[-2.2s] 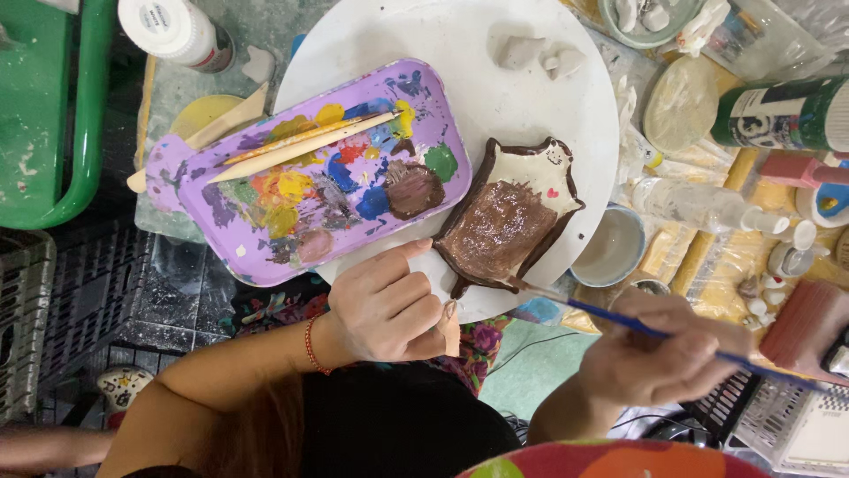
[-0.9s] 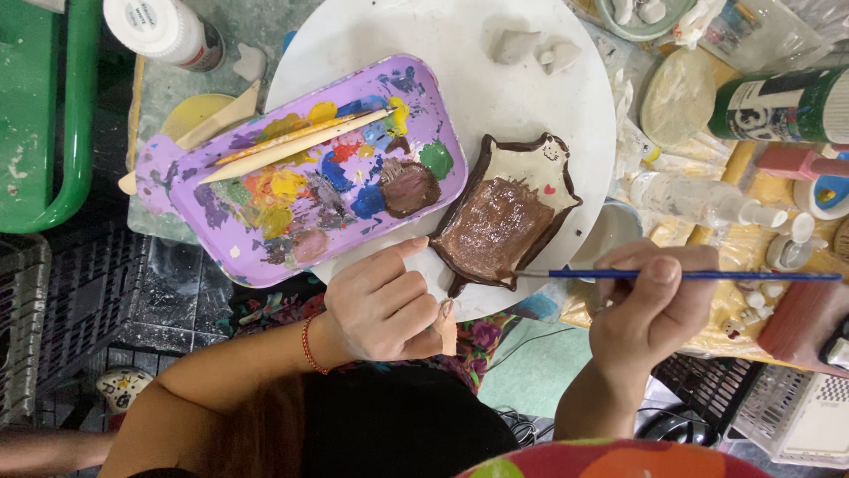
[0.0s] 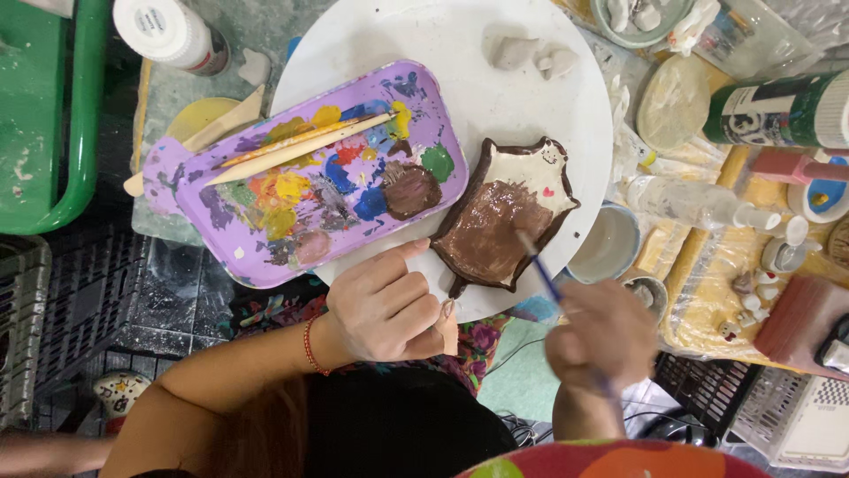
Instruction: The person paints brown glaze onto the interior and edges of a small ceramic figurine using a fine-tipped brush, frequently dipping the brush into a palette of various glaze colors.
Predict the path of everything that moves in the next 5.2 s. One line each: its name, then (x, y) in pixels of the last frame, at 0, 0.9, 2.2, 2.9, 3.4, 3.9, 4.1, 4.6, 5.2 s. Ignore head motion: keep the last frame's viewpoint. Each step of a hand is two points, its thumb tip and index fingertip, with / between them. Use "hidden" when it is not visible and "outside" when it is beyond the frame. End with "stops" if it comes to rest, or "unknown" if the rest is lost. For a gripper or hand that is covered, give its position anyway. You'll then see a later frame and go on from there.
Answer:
blue paintbrush: (573, 319) (592, 327) (697, 275) (681, 227) (722, 261) (596, 354) (570, 350) (571, 344) (666, 294)
left hand: (449, 301)/(421, 307) (452, 298)/(423, 305) (457, 316)/(437, 307) (454, 309)/(425, 309) (457, 309)/(425, 311) (456, 309)/(428, 307) (452, 311)/(422, 312) (453, 307)/(421, 310) (459, 319)/(425, 311)
right hand: (571, 333)/(573, 307) (578, 330)/(575, 299) (690, 262)/(654, 257) (688, 211)/(654, 222) (740, 247)/(698, 239) (587, 334)/(582, 328) (565, 351)/(575, 321) (567, 324)/(576, 304) (648, 288)/(633, 260)

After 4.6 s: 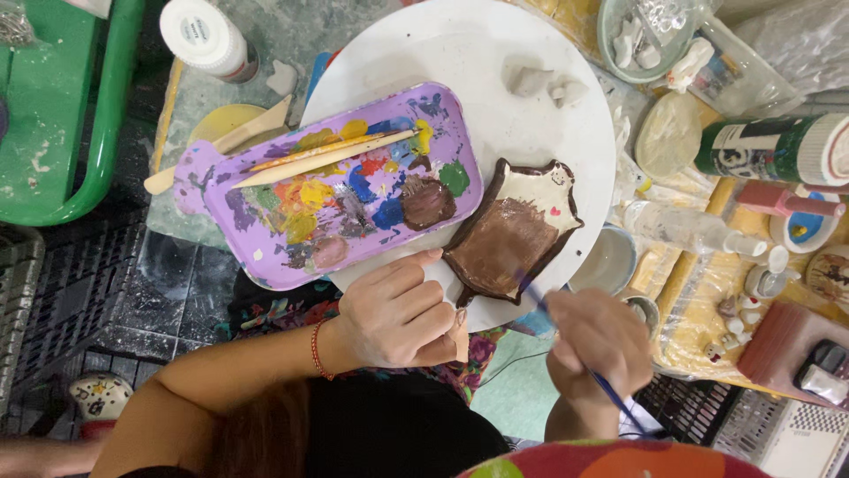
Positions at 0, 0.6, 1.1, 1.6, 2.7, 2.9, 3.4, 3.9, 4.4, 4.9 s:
blue paintbrush: (578, 352) (666, 308) (561, 349) (648, 250) (638, 330) (563, 346) (559, 347) (601, 344) (623, 371) (649, 373)
left hand: (464, 313)/(434, 314) (471, 325)/(438, 315) (472, 333)/(445, 315) (470, 332)/(441, 320) (471, 330)/(443, 317) (469, 336)/(445, 317) (466, 328)/(438, 321) (463, 331)/(436, 320) (459, 321)/(436, 318) (460, 321)/(435, 318)
right hand: (575, 332)/(583, 314) (651, 300)/(634, 275) (552, 340)/(565, 319) (642, 240)/(612, 248) (675, 335)/(660, 312) (565, 361)/(581, 338) (555, 338)/(559, 311) (595, 356)/(603, 332) (626, 376)/(632, 349) (651, 360)/(632, 336)

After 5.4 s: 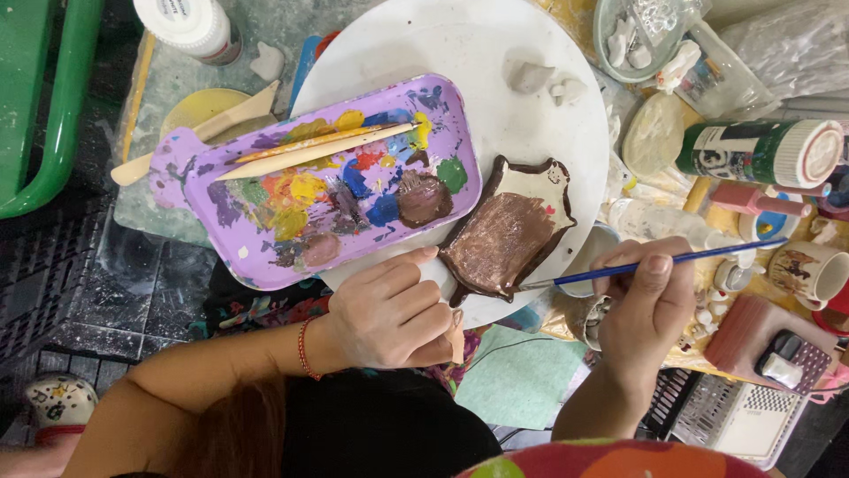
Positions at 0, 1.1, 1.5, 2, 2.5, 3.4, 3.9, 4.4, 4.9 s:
blue paintbrush: (657, 263) (630, 340) (586, 348) (670, 298) (635, 346) (710, 275) (710, 309) (665, 326) (703, 298)
right hand: (667, 255)/(629, 266) (631, 339)/(625, 318) (575, 339)/(593, 324) (680, 294)/(655, 276) (613, 332)/(613, 304) (726, 265)/(694, 258) (722, 304)/(710, 286) (653, 312)/(658, 289) (694, 289)/(682, 274)

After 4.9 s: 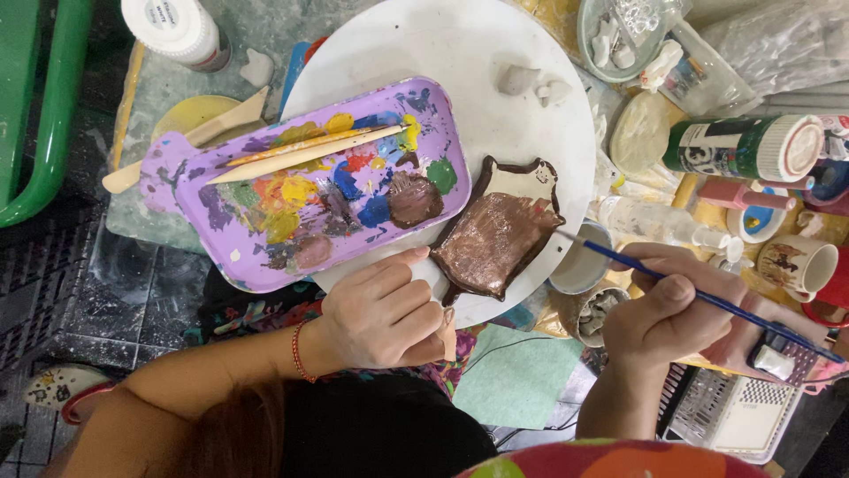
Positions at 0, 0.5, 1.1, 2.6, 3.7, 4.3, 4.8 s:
blue paintbrush: (696, 292) (702, 305) (688, 305) (697, 289) (634, 331) (641, 339) (699, 317)
right hand: (687, 283)/(675, 269) (696, 291)/(692, 275) (679, 289)/(678, 271) (672, 268)/(665, 259) (625, 312)/(619, 289) (627, 316)/(626, 297) (731, 324)/(693, 299)

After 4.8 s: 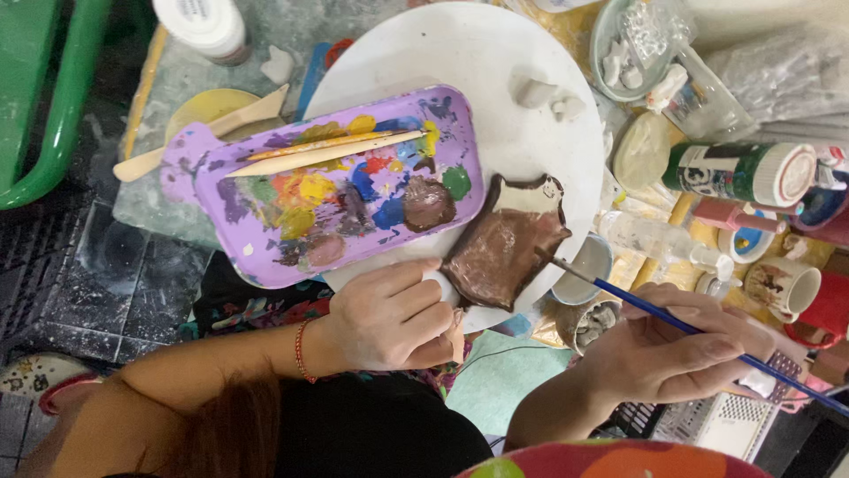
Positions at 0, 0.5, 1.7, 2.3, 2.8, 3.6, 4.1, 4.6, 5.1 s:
blue paintbrush: (696, 333) (538, 309) (585, 286) (615, 327) (610, 321) (626, 318) (629, 311) (635, 319) (582, 328)
right hand: (728, 341)/(691, 317) (534, 303)/(542, 269) (539, 272)/(557, 248) (640, 344)/(655, 312) (614, 327)/(617, 303) (632, 321)/(635, 296) (635, 308)/(635, 283) (636, 315)/(636, 294) (577, 314)/(587, 295)

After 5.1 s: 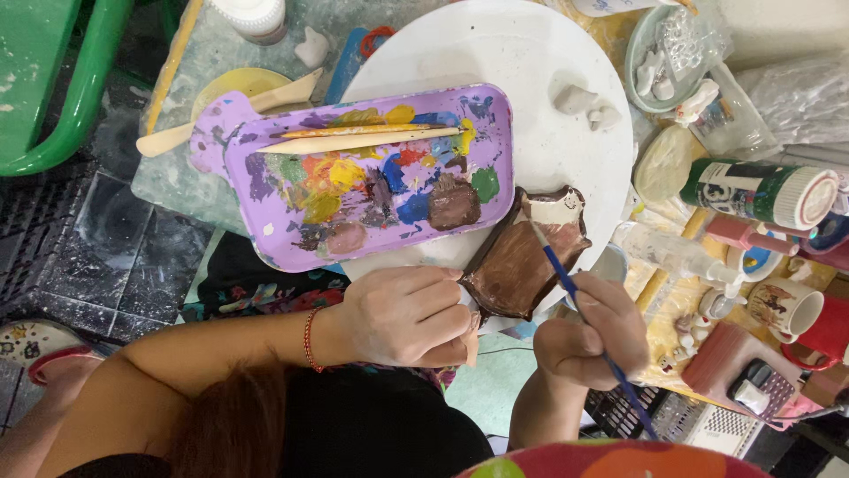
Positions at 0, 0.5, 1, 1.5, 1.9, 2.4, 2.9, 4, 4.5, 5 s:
blue paintbrush: (597, 339) (586, 346) (595, 343) (677, 265) (677, 263) (672, 275) (684, 257) (612, 348) (598, 350) (607, 367)
right hand: (594, 325)/(604, 305) (582, 330)/(594, 311) (595, 338)/(590, 311) (697, 257)/(663, 255) (700, 258)/(691, 241) (696, 274)/(664, 262) (716, 259)/(675, 260) (609, 336)/(609, 320) (604, 352)/(584, 328) (603, 353)/(606, 335)

